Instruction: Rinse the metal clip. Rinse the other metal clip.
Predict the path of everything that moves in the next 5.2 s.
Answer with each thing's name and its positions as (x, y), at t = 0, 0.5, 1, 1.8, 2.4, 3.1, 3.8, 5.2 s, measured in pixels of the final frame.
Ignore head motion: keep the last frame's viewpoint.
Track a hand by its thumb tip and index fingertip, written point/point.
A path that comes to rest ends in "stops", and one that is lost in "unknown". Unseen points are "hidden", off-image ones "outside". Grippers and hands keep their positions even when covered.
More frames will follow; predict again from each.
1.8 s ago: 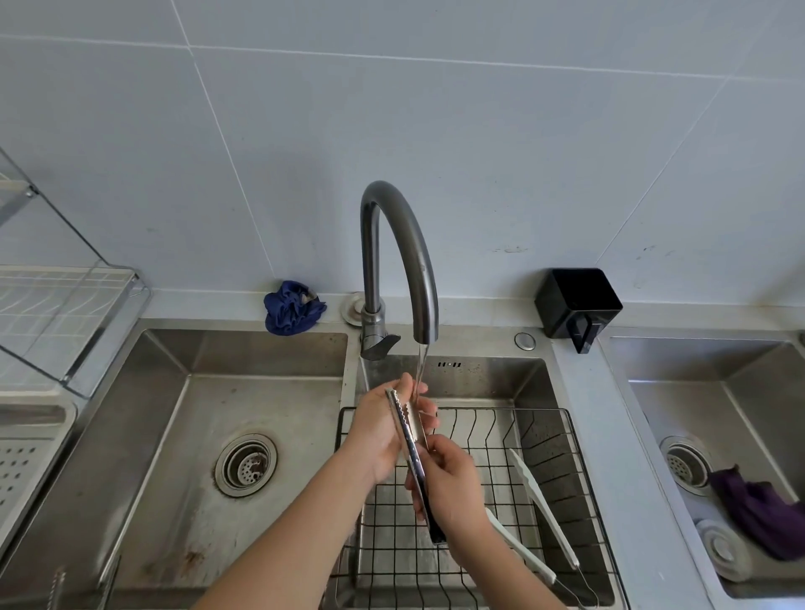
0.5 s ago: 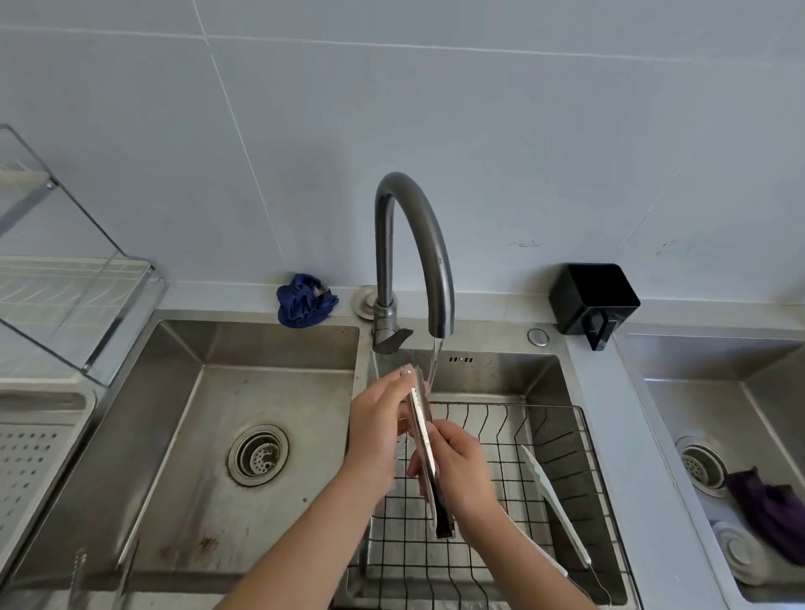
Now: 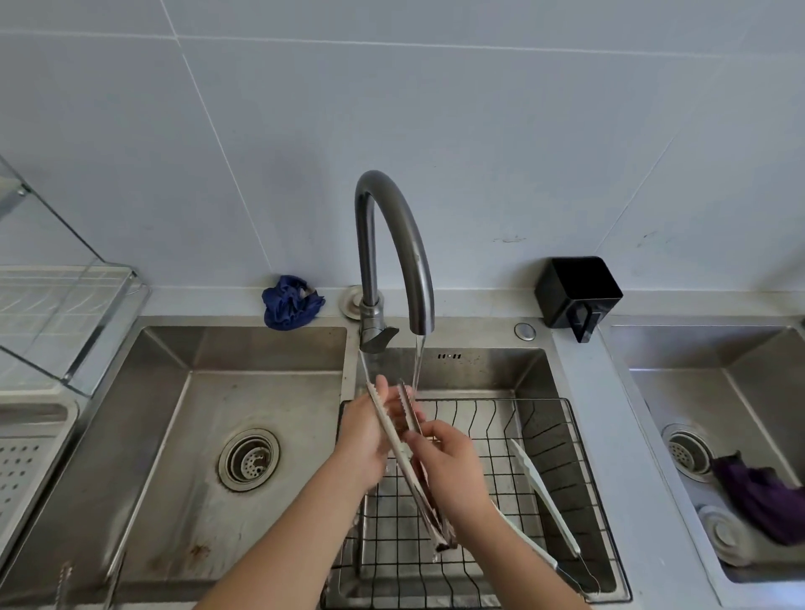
metal tongs: (413, 465) (405, 436) (408, 435) (418, 436) (377, 388) (417, 404) (408, 394) (442, 535)
left hand: (381, 376)/(412, 395) (409, 376)/(407, 377) (375, 362)/(399, 367) (389, 359)/(414, 369) (367, 348)/(375, 337) (422, 344)/(424, 350) (413, 335)/(410, 336) (346, 490)/(342, 460)
right hand: (409, 433)/(405, 448) (412, 381)/(398, 408) (400, 395)/(391, 380) (410, 405)/(418, 368) (381, 358)/(381, 391) (410, 422)/(414, 442) (396, 420)/(402, 411) (433, 541)/(461, 505)

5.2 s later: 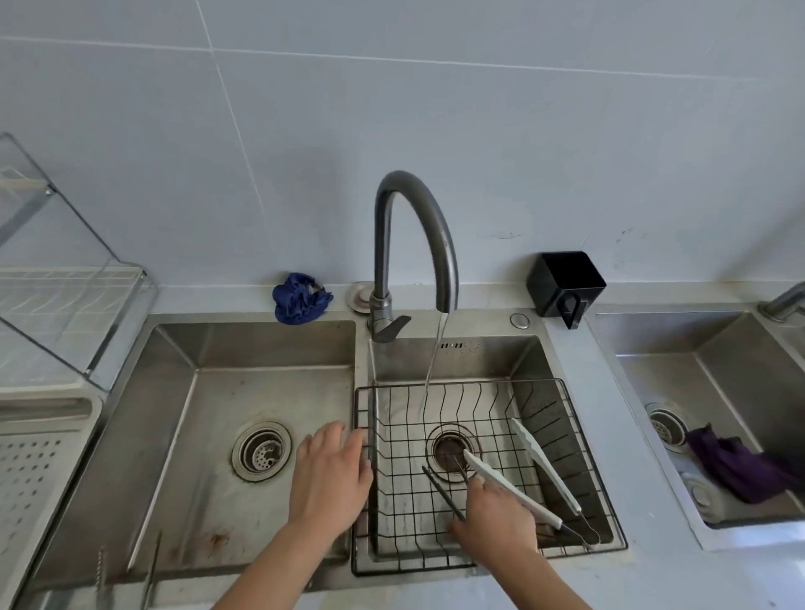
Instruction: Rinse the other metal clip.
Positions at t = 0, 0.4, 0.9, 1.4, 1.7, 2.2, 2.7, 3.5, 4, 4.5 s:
metal tongs: (125, 581) (125, 581) (125, 581) (116, 592) (127, 565) (292, 475) (354, 466) (383, 446) stops
left hand: (365, 470)/(359, 443) (245, 528)/(233, 488) (173, 596)/outside (158, 601)/outside (182, 566)/(145, 582) (315, 423)/(314, 432) (366, 426)/(377, 438) (390, 415)/(403, 437) (393, 422)/(408, 436) (392, 419)/(408, 431)
right hand: (447, 512)/(470, 480) (339, 505)/(349, 470) (344, 501)/(346, 476) (348, 505)/(344, 480) (342, 510)/(342, 481) (360, 432)/(351, 430) (383, 378)/(378, 398) (403, 383)/(396, 401) (408, 377)/(400, 399) (404, 402)/(393, 404)

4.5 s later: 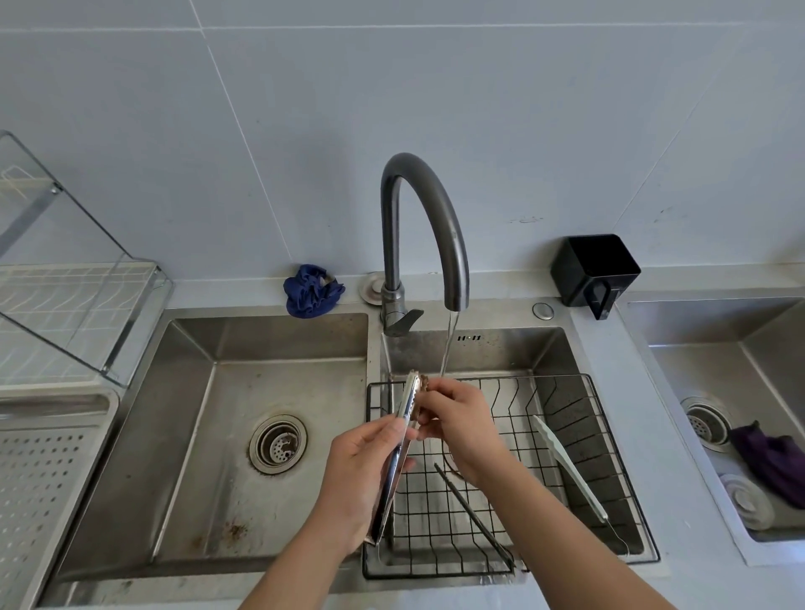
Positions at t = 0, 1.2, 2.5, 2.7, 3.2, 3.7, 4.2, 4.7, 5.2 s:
metal tongs: (395, 458) (407, 442) (409, 428) (410, 426) (425, 422) (422, 425) (420, 422) (410, 418) (436, 408)
left hand: (403, 421)/(420, 433) (424, 427)/(422, 417) (412, 393)/(431, 401) (415, 386)/(432, 406) (429, 394)/(453, 407) (425, 386)/(446, 402) (427, 390)/(448, 403) (423, 383)/(444, 396) (474, 425)/(455, 376)
right hand: (417, 401)/(406, 403) (430, 384)/(423, 379) (425, 365)/(426, 368) (424, 362)/(418, 394) (443, 333)/(437, 367) (431, 348)/(418, 347) (426, 349)/(419, 346) (425, 355)/(419, 324) (450, 327)/(437, 341)

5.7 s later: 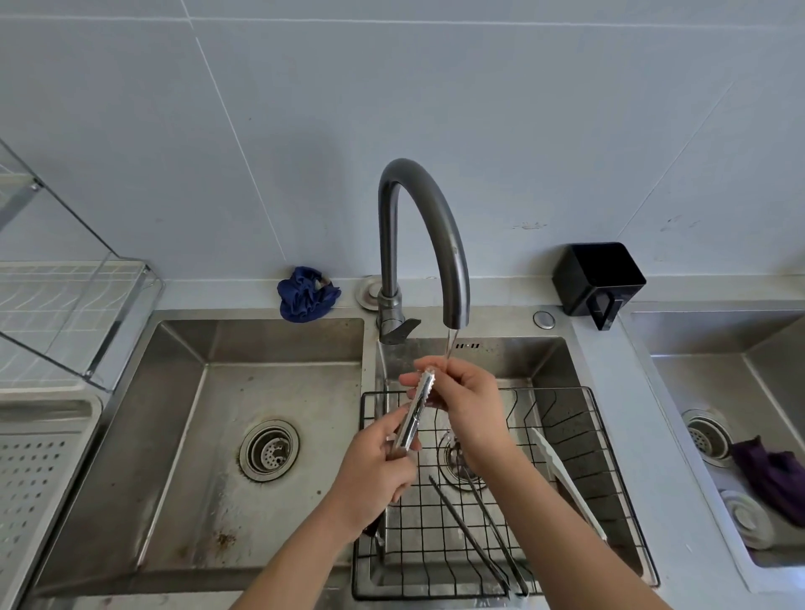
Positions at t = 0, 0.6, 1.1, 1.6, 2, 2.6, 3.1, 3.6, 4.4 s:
metal tongs: (404, 440) (401, 434) (407, 431) (408, 424) (415, 396) (420, 387) (425, 384) (444, 399) (435, 403)
left hand: (412, 474)/(425, 418) (406, 463)/(427, 439) (435, 412)/(440, 415) (431, 393)/(436, 416) (417, 395)/(429, 414) (421, 372)/(444, 394) (439, 392)/(444, 389) (427, 381)/(455, 412) (419, 388)/(445, 435)
right hand: (428, 366)/(415, 367) (443, 357)/(426, 375) (442, 351)/(421, 350) (425, 359)/(415, 368) (423, 360)/(412, 353) (404, 375)/(417, 369) (417, 353)/(405, 369) (426, 334)/(448, 351) (445, 345)/(417, 366)

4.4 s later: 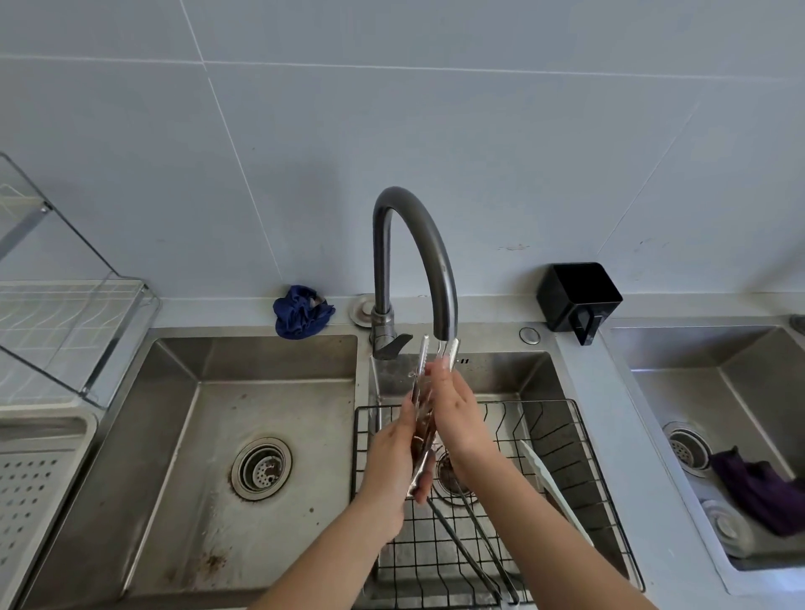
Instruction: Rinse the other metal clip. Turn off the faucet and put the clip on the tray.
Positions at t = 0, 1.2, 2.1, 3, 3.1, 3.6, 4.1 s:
metal tongs: (426, 413) (421, 398) (470, 445) (501, 519) (503, 522) (504, 512) (504, 512)
left hand: (411, 399)/(436, 445) (440, 421)/(433, 402) (459, 466)/(466, 451) (393, 503)/(374, 445) (393, 502)/(372, 443) (390, 500)/(363, 442) (390, 503)/(362, 444)
right hand: (435, 357)/(409, 378) (399, 360)/(398, 362) (452, 409)/(448, 412) (461, 494)/(491, 479) (470, 483)/(493, 477) (419, 349)/(430, 357) (398, 335)/(404, 345)

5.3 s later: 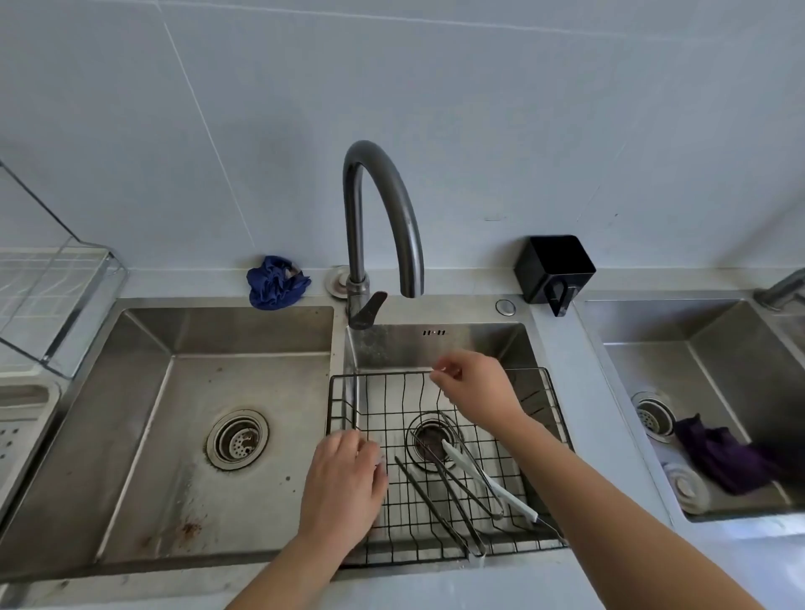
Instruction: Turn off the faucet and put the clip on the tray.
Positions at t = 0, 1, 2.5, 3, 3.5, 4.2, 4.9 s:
metal tongs: (444, 504) (439, 509) (215, 443) outside outside outside hidden
metal tongs: (478, 473) (480, 488) (303, 398) outside outside outside outside
left hand: (382, 477)/(377, 462) (424, 497)/(418, 502) (195, 434)/(198, 417) outside outside outside outside
right hand: (433, 372)/(433, 372) (467, 482)/(476, 474) (305, 421)/(321, 394) outside/(35, 426) outside outside outside

